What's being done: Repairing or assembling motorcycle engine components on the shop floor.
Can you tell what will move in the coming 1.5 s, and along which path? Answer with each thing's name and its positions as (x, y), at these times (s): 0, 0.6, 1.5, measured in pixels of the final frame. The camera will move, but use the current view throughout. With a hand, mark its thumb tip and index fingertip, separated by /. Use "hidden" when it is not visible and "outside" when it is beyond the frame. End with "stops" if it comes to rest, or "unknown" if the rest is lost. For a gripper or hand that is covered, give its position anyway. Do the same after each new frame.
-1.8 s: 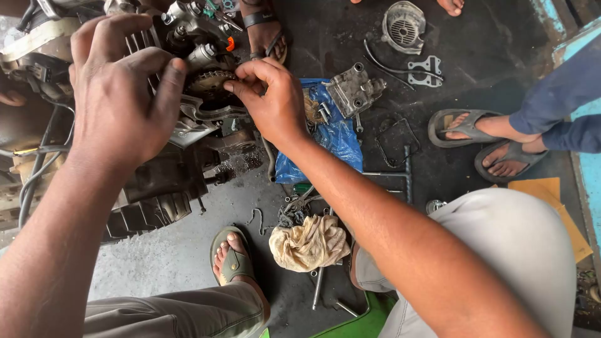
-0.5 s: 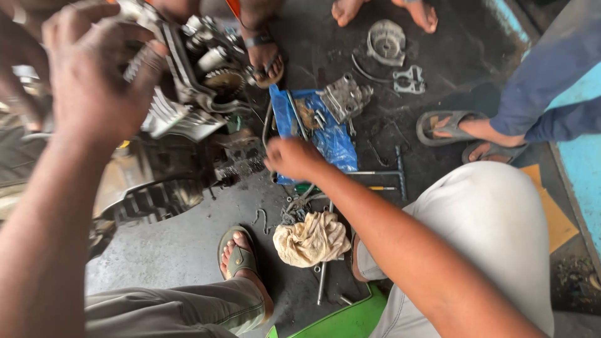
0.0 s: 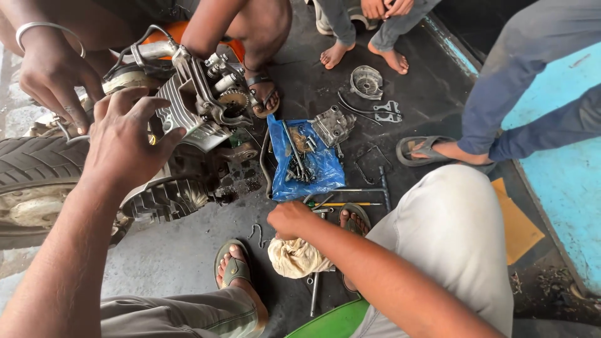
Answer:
left hand: (181, 136)/(165, 103) (182, 128)/(171, 107) (191, 122)/(184, 116)
right hand: (279, 238)/(279, 227) (291, 239)/(288, 238) (291, 243)/(288, 240)

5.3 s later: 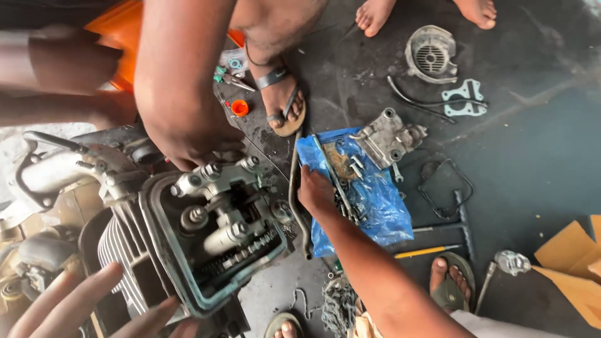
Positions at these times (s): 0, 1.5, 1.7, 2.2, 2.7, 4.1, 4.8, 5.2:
small yellow-handled screwdriver: hidden (257, 231) (252, 232) (260, 232) (252, 228) (269, 229) (265, 219) (273, 217)
camshaft sprocket with timing chain: (240, 257) (246, 199) stops
right hand: (304, 183)/(306, 173) (257, 237)/(250, 246) (250, 238)/(243, 244) (249, 238)/(246, 245) (249, 235)/(253, 246) (274, 231)/(266, 240) (265, 207)/(245, 222) (263, 224)/(263, 221)

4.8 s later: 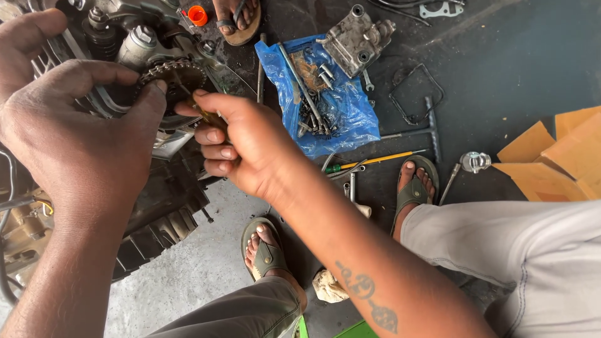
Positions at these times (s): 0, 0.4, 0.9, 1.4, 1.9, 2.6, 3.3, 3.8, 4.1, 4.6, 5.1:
small yellow-handled screwdriver: (201, 110) (204, 99) (192, 98) (207, 115) (191, 103) (186, 108) (255, 96) (223, 80) (221, 76) (232, 100) (210, 120)
left hand: (136, 113)/(124, 99) (136, 112)/(126, 93) (136, 111)/(124, 93) (134, 113)/(125, 95) (133, 116)/(121, 100) (132, 112)/(121, 103) (146, 119)/(71, 65) (137, 122)/(46, 56) (136, 121)/(49, 55) (142, 125)/(103, 77) (133, 118)/(125, 114)
right hand: (199, 95)/(180, 112) (192, 103)/(196, 106) (199, 114)/(202, 93) (196, 122)/(203, 122) (180, 109)/(189, 118) (176, 120)/(188, 108) (231, 103)/(243, 100) (187, 91)/(214, 90) (182, 89)/(210, 86) (215, 111)/(224, 88) (202, 130)/(201, 114)

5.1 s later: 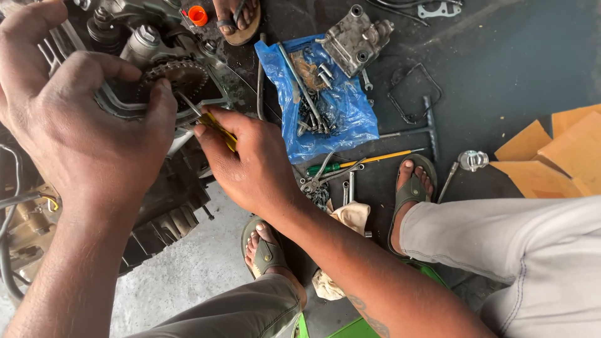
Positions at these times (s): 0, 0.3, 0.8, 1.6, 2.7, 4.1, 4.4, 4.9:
small yellow-handled screwdriver: (207, 118) (201, 114) (187, 104) (205, 127) (329, 156) (313, 230) (322, 225) (315, 240)
camshaft sprocket with timing chain: (176, 81) (175, 83) (173, 81) (173, 81) (139, 99) stops
left hand: (130, 116)/(122, 112) (132, 114)/(123, 108) (133, 113)/(121, 107) (132, 112)/(119, 106) outside/(47, 50) outside (12, 103)/outside outside
right hand: (199, 128)/(198, 113) (189, 117)/(189, 129) (183, 106)/(177, 110) (198, 131)/(194, 132) (317, 152)/(326, 156) (327, 219)/(331, 208) (337, 216)/(341, 201) (338, 223)/(335, 209)

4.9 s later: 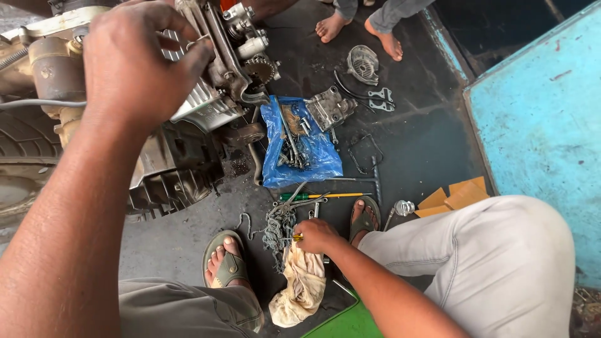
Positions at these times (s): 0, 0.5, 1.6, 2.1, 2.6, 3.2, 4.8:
small yellow-handled screwdriver: (298, 238) (299, 238) (325, 220) stops
cream cloth rag: (300, 284) (300, 284) (295, 286) (294, 271) stops
camshaft sprocket with timing chain: (258, 70) (258, 70) (258, 70) (258, 70) (258, 70) (259, 87) (249, 95)
left hand: (196, 45)/(187, 42) (176, 47)/(170, 42) (229, 75)/(224, 63) (239, 93)/(235, 77) (218, 63)/(220, 61) (240, 93)/(237, 84) unknown
right hand: (299, 245)/(297, 235) (301, 246)/(297, 236) (303, 287)/(307, 278) (285, 206)/(296, 203) (287, 86)/(288, 79) (267, 89)/(267, 80) (271, 95)/(267, 76)

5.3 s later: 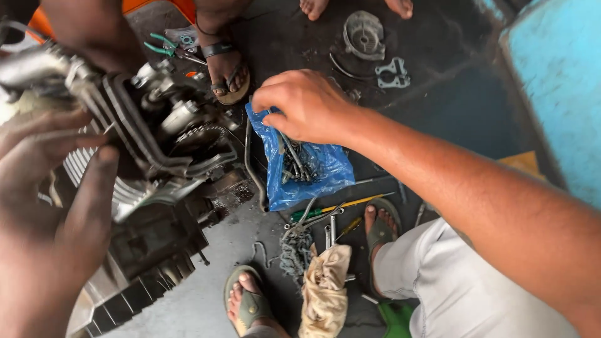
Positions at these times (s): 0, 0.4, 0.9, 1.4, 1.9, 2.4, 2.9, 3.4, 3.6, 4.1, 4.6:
left hand: (103, 159)/(96, 150) (110, 151)/(99, 146) (156, 148)/(142, 139) (189, 145)/(177, 106) (188, 144)/(168, 132) (188, 147)/(168, 129) (190, 148)/(174, 129) (188, 155)/(173, 129) (190, 155)/(169, 128) (185, 151)/(172, 129) (182, 153)/(165, 126)
right hand: (266, 123)/(259, 110) (281, 125)/(276, 112) (288, 125)/(284, 115) (215, 132)/(206, 110) (219, 120)/(209, 111) (218, 126)/(209, 120) (218, 127)/(210, 118) (205, 138)/(201, 126) (204, 137)/(200, 127) (206, 135)/(201, 125) (200, 139)/(196, 128)

